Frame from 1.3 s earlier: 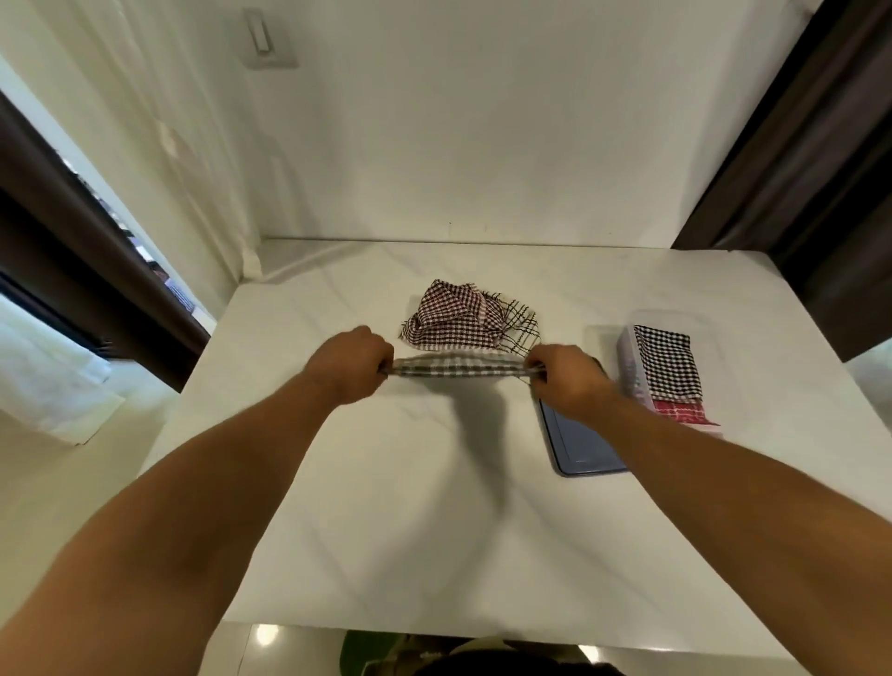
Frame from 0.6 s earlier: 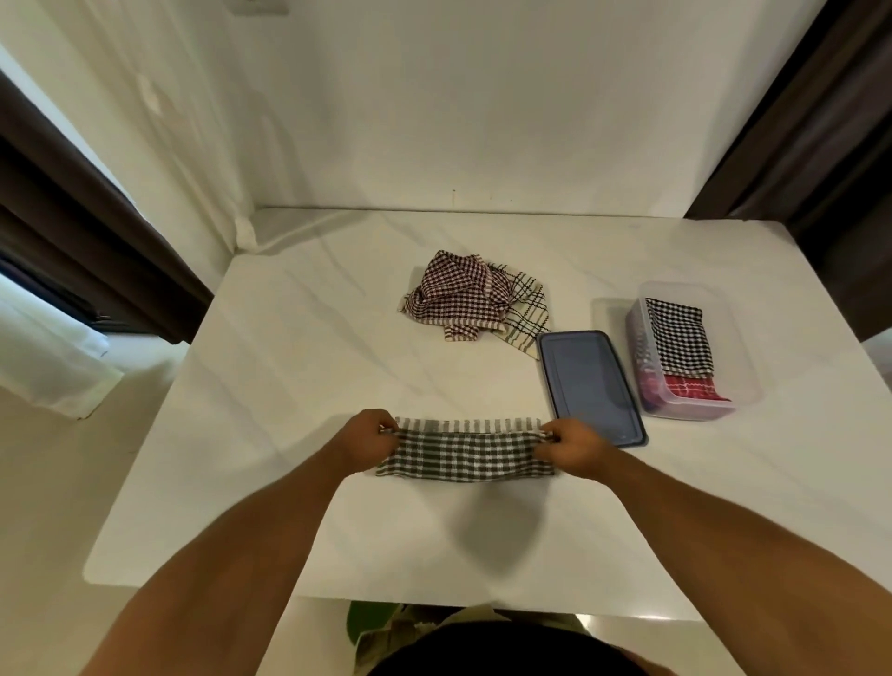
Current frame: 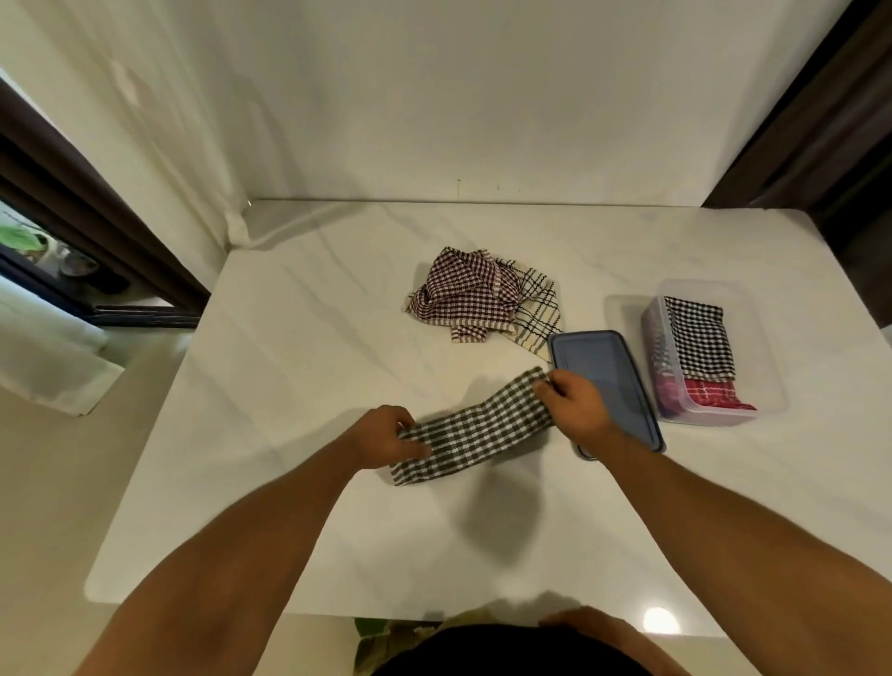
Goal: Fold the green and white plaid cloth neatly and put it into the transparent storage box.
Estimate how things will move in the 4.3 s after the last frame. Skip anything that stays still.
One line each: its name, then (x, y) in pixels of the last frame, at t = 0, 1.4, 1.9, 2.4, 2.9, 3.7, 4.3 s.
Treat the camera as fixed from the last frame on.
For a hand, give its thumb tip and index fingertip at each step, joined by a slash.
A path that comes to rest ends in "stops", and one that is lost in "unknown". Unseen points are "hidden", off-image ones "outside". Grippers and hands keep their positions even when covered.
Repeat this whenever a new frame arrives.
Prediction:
green and white plaid cloth: (472, 432) (456, 432) (449, 463) (460, 468) (464, 463) (472, 477) (459, 484)
left hand: (430, 452)/(413, 436) (411, 478)/(397, 493) (401, 480)/(395, 496) (404, 440)/(415, 483) (421, 469)/(413, 488) (435, 463)/(412, 455) (424, 480)/(423, 474)
right hand: (536, 385)/(538, 397) (487, 374)/(490, 367) (479, 443)/(477, 432) (444, 526)/(444, 508) (450, 501)/(454, 502) (505, 504)/(529, 493) (494, 497)/(503, 492)

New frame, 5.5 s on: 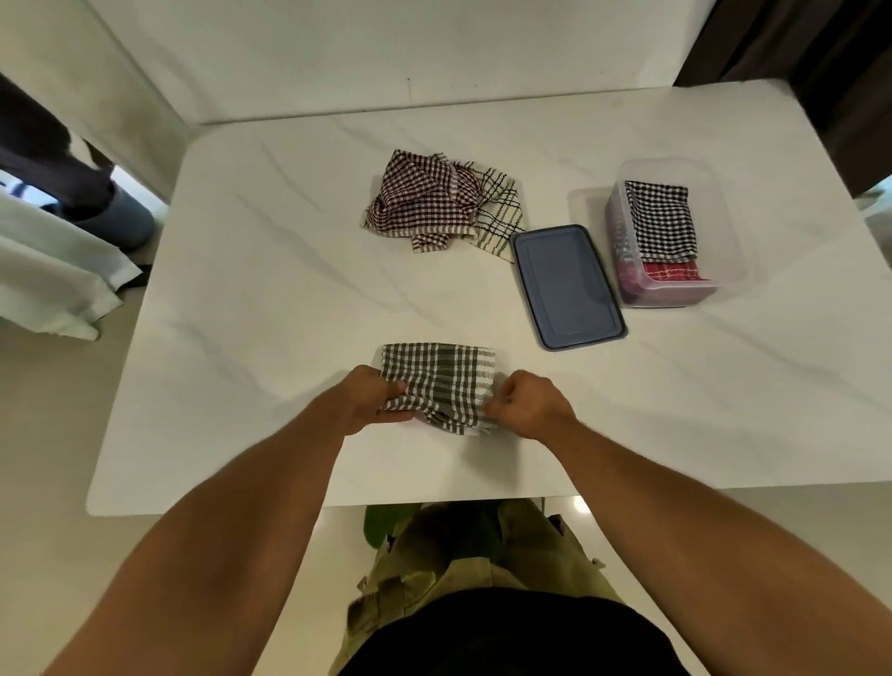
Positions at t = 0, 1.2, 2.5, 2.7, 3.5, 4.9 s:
green and white plaid cloth: (439, 385) (486, 313) (684, 230) (688, 236) (685, 240) (665, 252)
left hand: (405, 389)/(406, 388) (466, 291)/(461, 296) (685, 257)/(683, 263) (688, 249)/(684, 261) (672, 270)/(659, 273) (669, 287)/(660, 229)
right hand: (485, 395)/(502, 391) (536, 306)/(523, 308) (696, 187)/(669, 177) (677, 197)/(648, 189) (682, 200)/(649, 189) (672, 302)/(650, 222)

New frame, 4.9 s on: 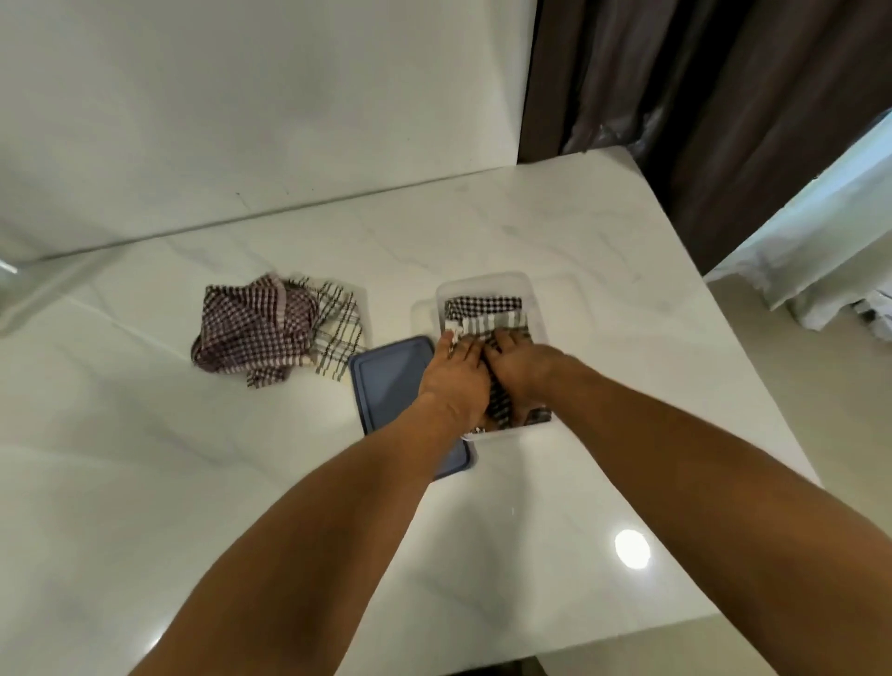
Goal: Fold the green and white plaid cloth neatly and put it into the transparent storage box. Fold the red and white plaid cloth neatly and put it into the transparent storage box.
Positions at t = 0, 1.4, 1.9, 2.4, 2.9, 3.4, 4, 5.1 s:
red and white plaid cloth: (255, 329) (255, 329) (255, 329) (246, 331) (225, 343) (218, 402) (188, 446) (168, 401)
left hand: (498, 415)/(486, 347) (448, 364)/(438, 315) (268, 383)/(247, 355) (200, 382)/(193, 358) (172, 355)/(167, 308) (199, 392)/(181, 381) (132, 464)/(132, 408) outside
right hand: (509, 427)/(483, 335) (480, 386)/(481, 369) (296, 364)/(294, 348) (265, 325)/(263, 324) (205, 330)/(205, 339) (226, 343)/(200, 368) (166, 407)/(209, 375) (243, 335)/(229, 333)

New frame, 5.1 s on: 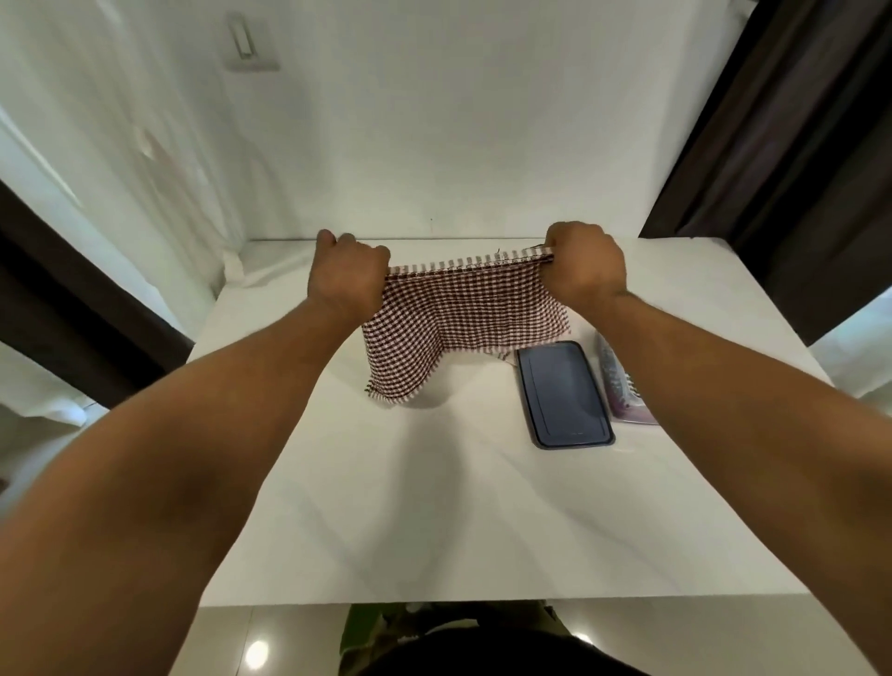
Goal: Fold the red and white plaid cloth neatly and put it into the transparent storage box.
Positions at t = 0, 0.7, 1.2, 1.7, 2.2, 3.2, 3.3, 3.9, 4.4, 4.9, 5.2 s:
red and white plaid cloth: (460, 312) (472, 416) (458, 444) (425, 446) (419, 437) (406, 460) (407, 461) (412, 475) (421, 479) (416, 318) (422, 294)
left hand: (367, 278)/(368, 271) (361, 449)/(376, 437) (409, 491)/(381, 477) (398, 355)/(426, 398) (380, 386)/(374, 395) (348, 392)/(340, 402) (343, 403)/(335, 401) (349, 400)/(339, 408) (342, 395)/(342, 401) (340, 281)/(343, 284) (343, 259)/(352, 260)
right hand: (559, 264)/(552, 261) (607, 458)/(584, 450) (577, 416)/(565, 411) (426, 415)/(420, 423) (385, 479)/(381, 484) (440, 381)/(428, 358) (436, 379)/(425, 358) (444, 387)/(440, 388) (455, 389)/(456, 396) (477, 269)/(474, 270) (489, 256)/(480, 253)

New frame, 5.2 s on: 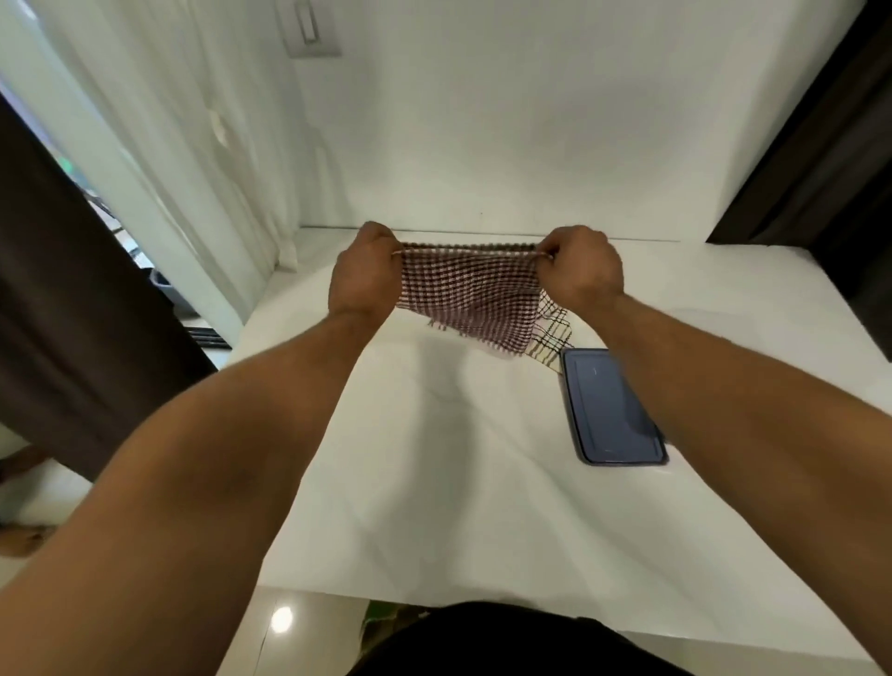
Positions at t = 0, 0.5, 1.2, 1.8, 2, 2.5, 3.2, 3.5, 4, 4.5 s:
red and white plaid cloth: (471, 294) (466, 317) (465, 401) (457, 413) (457, 411) (467, 420) (504, 446) (501, 455) (494, 457) (490, 450)
left hand: (394, 254)/(402, 255) (390, 248)/(395, 244) (403, 439)/(406, 423) (390, 450)/(397, 435) (407, 450)/(411, 432) (403, 485)/(417, 456) (445, 437)/(437, 441) (450, 457)/(464, 460) (438, 443)/(449, 441) (428, 422)/(433, 422)
right hand: (546, 258)/(536, 255) (557, 258)/(544, 246) (527, 453)/(520, 452) (506, 469)/(498, 464) (511, 469)/(503, 464) (526, 489)/(518, 479) (561, 446)/(555, 443) (559, 457)/(553, 457) (555, 439)/(552, 443) (555, 425)/(559, 423)

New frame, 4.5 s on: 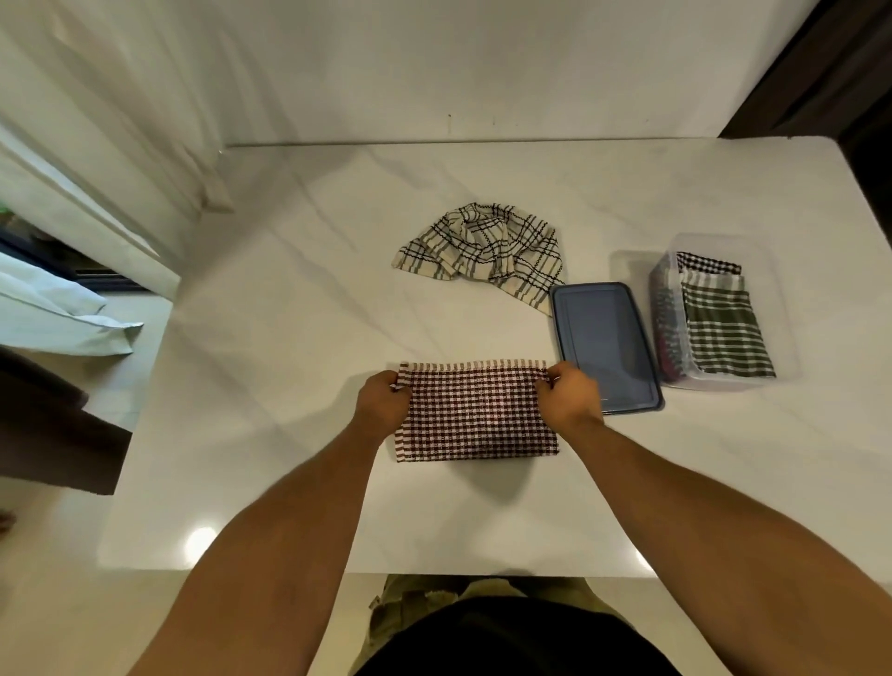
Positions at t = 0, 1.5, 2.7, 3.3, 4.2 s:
red and white plaid cloth: (475, 411) (473, 420) (489, 371) (479, 336) (482, 415)
left hand: (405, 388)/(410, 384) (416, 406)/(412, 394) (468, 388)/(449, 311) (445, 311)/(435, 304) (457, 453)/(453, 443)
right hand: (544, 380)/(548, 376) (523, 383)/(523, 388) (486, 357)/(467, 346) (527, 302)/(523, 296) (525, 460)/(521, 453)

